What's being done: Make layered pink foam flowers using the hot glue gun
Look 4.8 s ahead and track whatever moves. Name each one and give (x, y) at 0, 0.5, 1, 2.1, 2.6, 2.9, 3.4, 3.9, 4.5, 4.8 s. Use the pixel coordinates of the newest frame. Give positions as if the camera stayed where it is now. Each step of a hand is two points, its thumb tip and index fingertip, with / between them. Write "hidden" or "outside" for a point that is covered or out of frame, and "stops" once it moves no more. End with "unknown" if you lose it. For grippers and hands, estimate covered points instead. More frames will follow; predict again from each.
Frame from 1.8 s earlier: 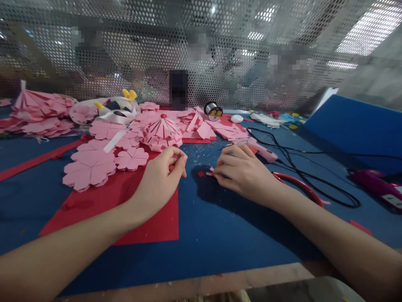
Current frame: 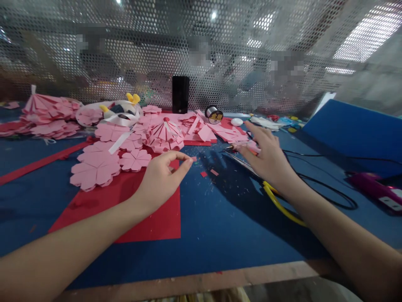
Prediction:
pink hot glue gun: (246, 146) (246, 146) (246, 146) (246, 146) (247, 145) (252, 144) (238, 149) (229, 165) (224, 167) (224, 168)
small pink foam rectangle: (193, 159) (209, 176) (208, 204) (210, 199) (212, 202) stops
left hand: (193, 162)/(191, 164) (202, 177)/(204, 180) (198, 173)/(199, 176) (202, 187)/(202, 190) (199, 187)/(199, 192) (199, 188)/(198, 192) (199, 188)/(199, 193) (203, 207)/(206, 210) stops
right hand: (239, 145)/(239, 126) (213, 178)/(209, 178) (214, 206)/(218, 212) (207, 207)/(224, 219) (245, 149)/(254, 149) (250, 151)/(258, 157) (243, 159)/(241, 146) (242, 174)/(256, 170) (237, 176)/(248, 173) (238, 176)/(249, 174)

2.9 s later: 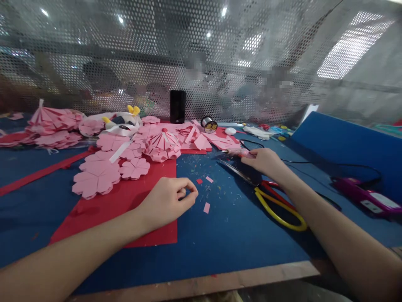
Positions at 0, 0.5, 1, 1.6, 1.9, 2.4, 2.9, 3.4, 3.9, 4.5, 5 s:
pink hot glue gun: (242, 153) (230, 157) (221, 172) (217, 174) (217, 174) (218, 172) (233, 151) (224, 161) (220, 169) (236, 147) (233, 151)
left hand: (194, 194)/(194, 199) (194, 194)/(194, 199) (198, 212)/(201, 215) (199, 213)/(203, 213) (199, 213)/(203, 213) (200, 213)/(205, 213) (201, 212)/(203, 215) (201, 213)/(205, 214) (203, 213)/(203, 215) (201, 208)/(203, 208) (201, 203)/(203, 207)
right hand: (242, 159)/(250, 164) (235, 166)/(234, 154) (235, 181)/(246, 177) (230, 182)/(240, 180) (231, 183)/(240, 180) (230, 180)/(240, 179) (241, 161)/(247, 162) (233, 168)/(238, 166) (231, 174)/(229, 169) (239, 155)/(248, 156) (236, 161)/(251, 162)

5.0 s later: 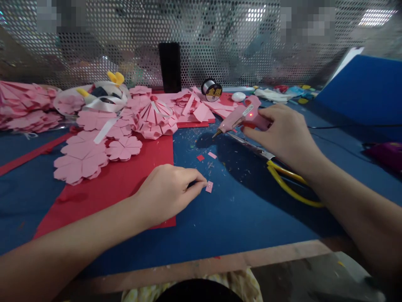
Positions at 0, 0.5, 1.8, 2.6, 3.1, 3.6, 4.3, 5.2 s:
pink hot glue gun: (244, 116) (235, 131) (236, 135) stops
right hand: (247, 130)/(267, 130) (240, 140)/(257, 141) (222, 181)/(221, 186) (219, 190)/(224, 191) stops

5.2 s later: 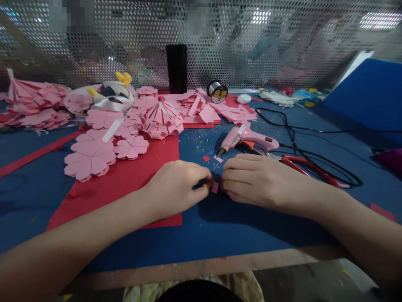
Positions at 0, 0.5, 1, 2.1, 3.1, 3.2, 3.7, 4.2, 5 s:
pink hot glue gun: (244, 137) (244, 137) (242, 133) (235, 137) (233, 146) (233, 146) (231, 148) (231, 148) (233, 146)
tiny narrow pink foam strip: (218, 159) (218, 159) (218, 159) (216, 171) (209, 168) stops
left hand: (204, 184)/(209, 187) (205, 183)/(210, 186) (208, 183)/(210, 186) (210, 170)/(209, 171) (206, 172)/(206, 174) (206, 174)/(209, 175) stops
right hand: (224, 192)/(230, 193) (244, 160)/(250, 168) (247, 141)/(260, 144) (243, 146)/(257, 144) (245, 150)/(246, 149) (245, 150)/(246, 150) (245, 150)/(244, 150) (246, 150)/(239, 148) (249, 147)/(242, 145)

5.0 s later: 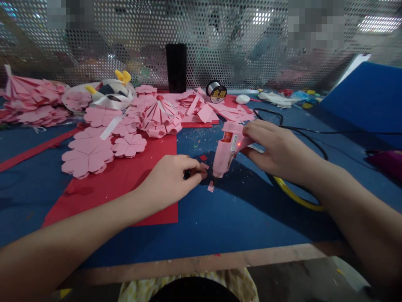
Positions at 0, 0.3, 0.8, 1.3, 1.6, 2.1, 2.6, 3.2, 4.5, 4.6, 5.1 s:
pink hot glue gun: (229, 145) (229, 145) (230, 143) (232, 147) (248, 168) (253, 116) (253, 119) stops
left hand: (202, 174)/(208, 175) (201, 175)/(206, 177) (202, 174)/(206, 177) (203, 174)/(206, 176) (204, 179)/(207, 179) (204, 182)/(206, 184) (207, 181)/(206, 183) (204, 184)/(208, 183) (208, 183)/(208, 183) stops
right hand: (246, 147)/(239, 145) (246, 146)/(240, 145) (248, 144)/(241, 144) (248, 143)/(237, 140) (253, 147)/(236, 147) (256, 129)/(264, 125) (253, 131)/(264, 133) (252, 132)/(261, 133) (256, 131)/(263, 136) (258, 128)/(265, 136) (258, 128)/(263, 135)

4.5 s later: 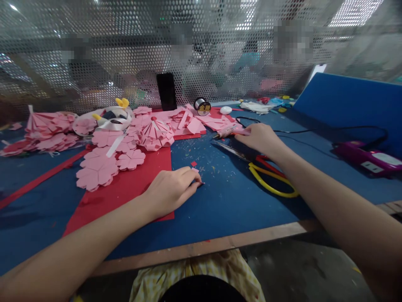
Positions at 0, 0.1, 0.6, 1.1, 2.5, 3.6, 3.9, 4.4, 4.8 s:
small pink foam rectangle: (202, 184) (202, 184) (202, 182) (201, 177) (210, 197) (209, 198) (208, 199) (207, 196) (207, 195)
left hand: (197, 183)/(198, 184) (197, 184)/(198, 184) (198, 182)/(199, 182) (197, 178)/(198, 178) (193, 197)/(202, 192) (192, 191)/(203, 191) (191, 195)/(203, 192) (191, 191)/(203, 191) (196, 195)/(203, 191)
right hand: (236, 136)/(244, 141) (238, 135)/(245, 140) (238, 134)/(244, 139) (236, 135)/(244, 141) (209, 189)/(213, 196) (207, 190)/(209, 196) (206, 190)/(210, 195) (206, 187)/(209, 193) (206, 186)/(211, 192)

